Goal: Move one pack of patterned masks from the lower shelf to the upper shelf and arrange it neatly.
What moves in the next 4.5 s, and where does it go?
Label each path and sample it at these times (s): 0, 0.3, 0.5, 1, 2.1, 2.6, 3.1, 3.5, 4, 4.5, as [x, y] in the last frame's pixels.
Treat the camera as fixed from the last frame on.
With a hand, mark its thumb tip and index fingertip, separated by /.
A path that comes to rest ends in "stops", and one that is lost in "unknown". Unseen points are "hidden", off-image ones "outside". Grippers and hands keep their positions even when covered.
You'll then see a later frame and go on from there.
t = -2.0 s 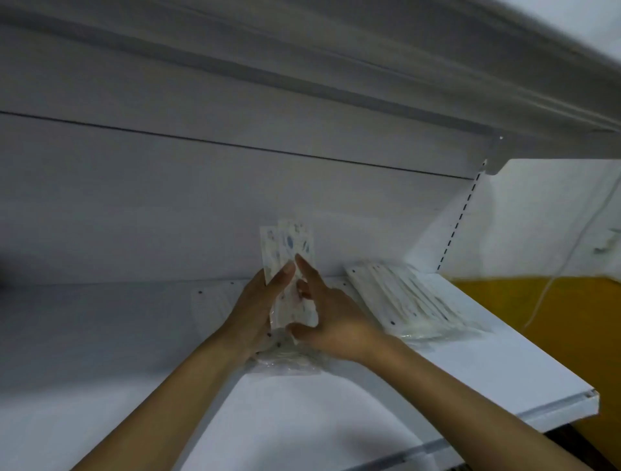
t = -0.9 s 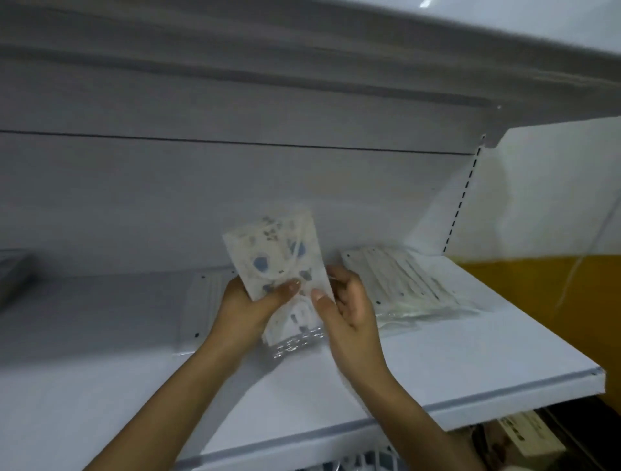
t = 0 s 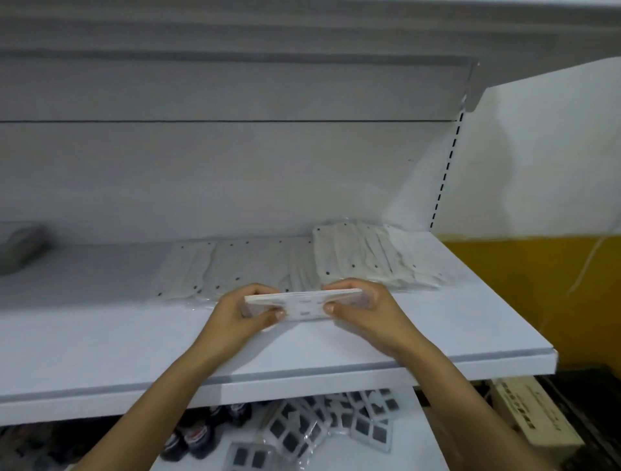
pack of blue-patterned masks: [304, 304] [303, 301] [290, 305] outside outside outside outside outside outside outside
left hand: [283, 313]/[283, 301] [286, 313]/[286, 298] [270, 309]/[274, 303] outside unknown
right hand: [325, 304]/[323, 293] [317, 307]/[317, 301] [303, 306]/[303, 298] outside outside outside outside outside outside outside

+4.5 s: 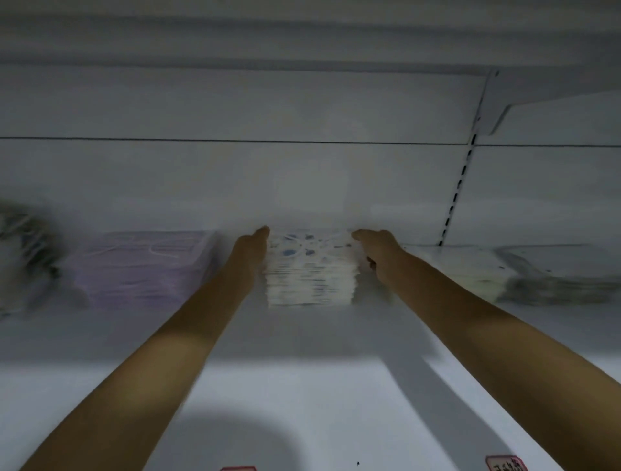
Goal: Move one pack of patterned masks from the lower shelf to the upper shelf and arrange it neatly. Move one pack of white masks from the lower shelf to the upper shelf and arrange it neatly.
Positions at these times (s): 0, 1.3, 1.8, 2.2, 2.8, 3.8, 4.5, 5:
left hand: [267, 227]/[262, 238] outside outside outside outside outside outside outside
right hand: [350, 233]/[359, 242] outside outside outside outside outside outside outside

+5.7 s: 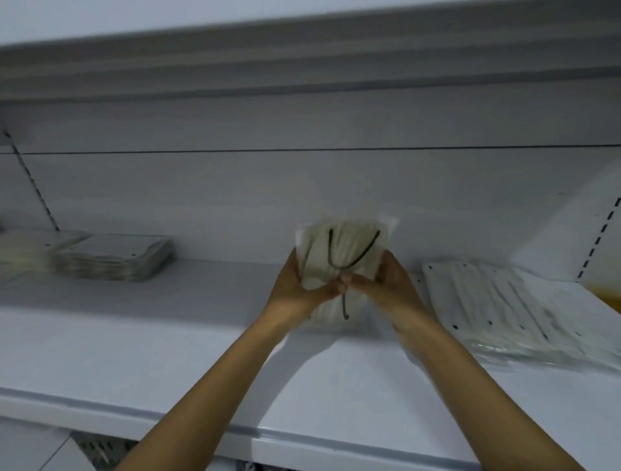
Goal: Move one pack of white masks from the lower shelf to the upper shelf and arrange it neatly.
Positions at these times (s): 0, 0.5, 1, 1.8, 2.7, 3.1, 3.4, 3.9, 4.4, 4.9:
pack of white masks with black loops: [342, 267] [308, 266] [307, 295] [285, 294] [257, 296] [107, 324] outside outside outside outside
left hand: [346, 283]/[326, 251] [310, 268]/[303, 255] [284, 303]/[264, 266] [267, 259]/[304, 266] [277, 298]/[279, 296] [180, 333]/[169, 319] outside outside outside [31, 240]/[35, 228]
right hand: [338, 274]/[354, 249] [344, 291]/[356, 286] [333, 308]/[344, 284] [324, 304]/[310, 288] [301, 325]/[304, 322] [189, 353]/[199, 354] outside outside [5, 329]/[14, 319] [120, 232]/[129, 236]

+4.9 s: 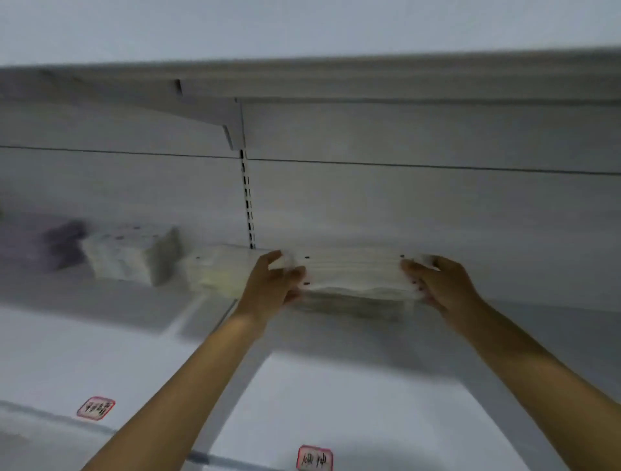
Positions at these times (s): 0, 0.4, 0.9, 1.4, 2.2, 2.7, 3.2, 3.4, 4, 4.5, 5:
single wrapped white mask: hidden hidden hidden [360, 259] [359, 252] [358, 232] [372, 242] [357, 257] [226, 326] [15, 355] [150, 270]
left hand: [303, 267]/[286, 250] [336, 292]/[345, 265] [333, 288]/[348, 269] [349, 251]/[350, 255] [348, 248]/[352, 248] [345, 225]/[347, 238] [352, 252]/[366, 241] [332, 274]/[327, 239] [155, 343]/[155, 350] outside [115, 271]/[95, 263]
right hand: [400, 262]/[405, 267] [385, 249]/[390, 262] [379, 279]/[408, 255] [432, 268]/[418, 269] [418, 269]/[413, 265] [425, 268]/[418, 265] [415, 217]/[362, 226] [374, 263]/[367, 250] [287, 316]/[280, 320] [124, 341]/[118, 346] [232, 282]/[246, 276]

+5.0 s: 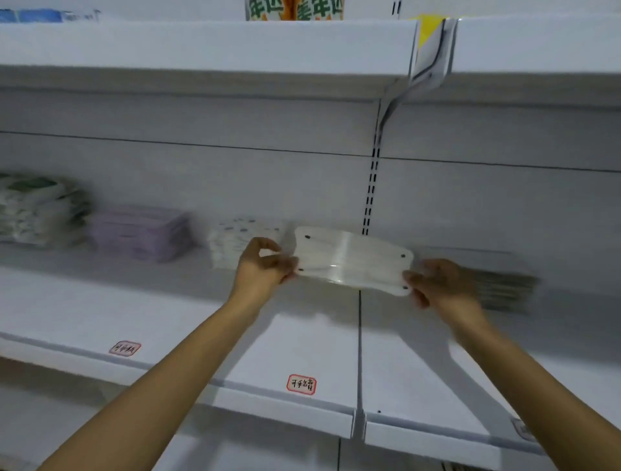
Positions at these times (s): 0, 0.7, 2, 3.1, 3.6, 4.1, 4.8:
single wrapped white mask: [351, 260] [360, 243] [357, 248] hidden hidden hidden hidden
left hand: [293, 262]/[281, 254] [325, 236]/[314, 225] [476, 312]/[487, 282] outside outside outside outside
right hand: [405, 273]/[414, 268] [399, 236]/[406, 237] [497, 319]/[500, 312] outside outside outside outside

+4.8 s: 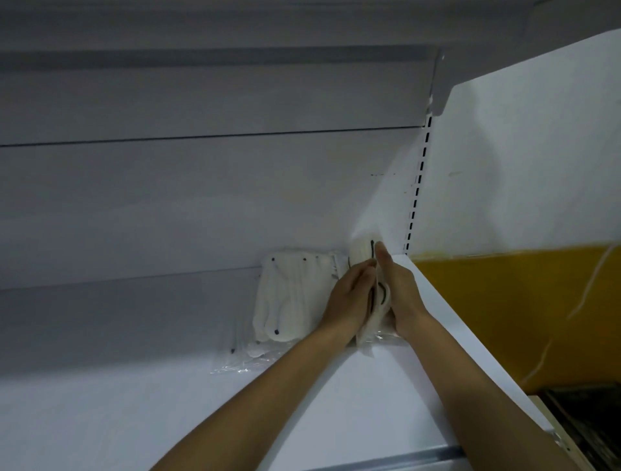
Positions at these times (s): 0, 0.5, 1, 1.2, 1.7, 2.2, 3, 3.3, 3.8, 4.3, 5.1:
pack of white masks with black loops: [371, 291] [349, 292] [341, 285] [328, 262] [133, 250] [46, 288] [49, 274] [50, 298] [53, 309] [59, 291] [38, 256]
left hand: [372, 269]/[388, 269] [361, 261]/[349, 260] [348, 286]/[340, 259] [330, 273]/[324, 244] [147, 251]/[126, 229] [40, 300]/[48, 267] outside outside/[1, 286] outside [7, 309]/outside outside
right hand: [378, 242]/[355, 267] [392, 251]/[369, 261] [351, 269]/[357, 249] [339, 250]/[333, 246] [154, 239]/[151, 231] [36, 283]/[61, 274] [97, 281]/[108, 264] [76, 298]/[95, 278] [78, 297]/[128, 261] [79, 298]/[108, 272] [33, 292]/[65, 275]

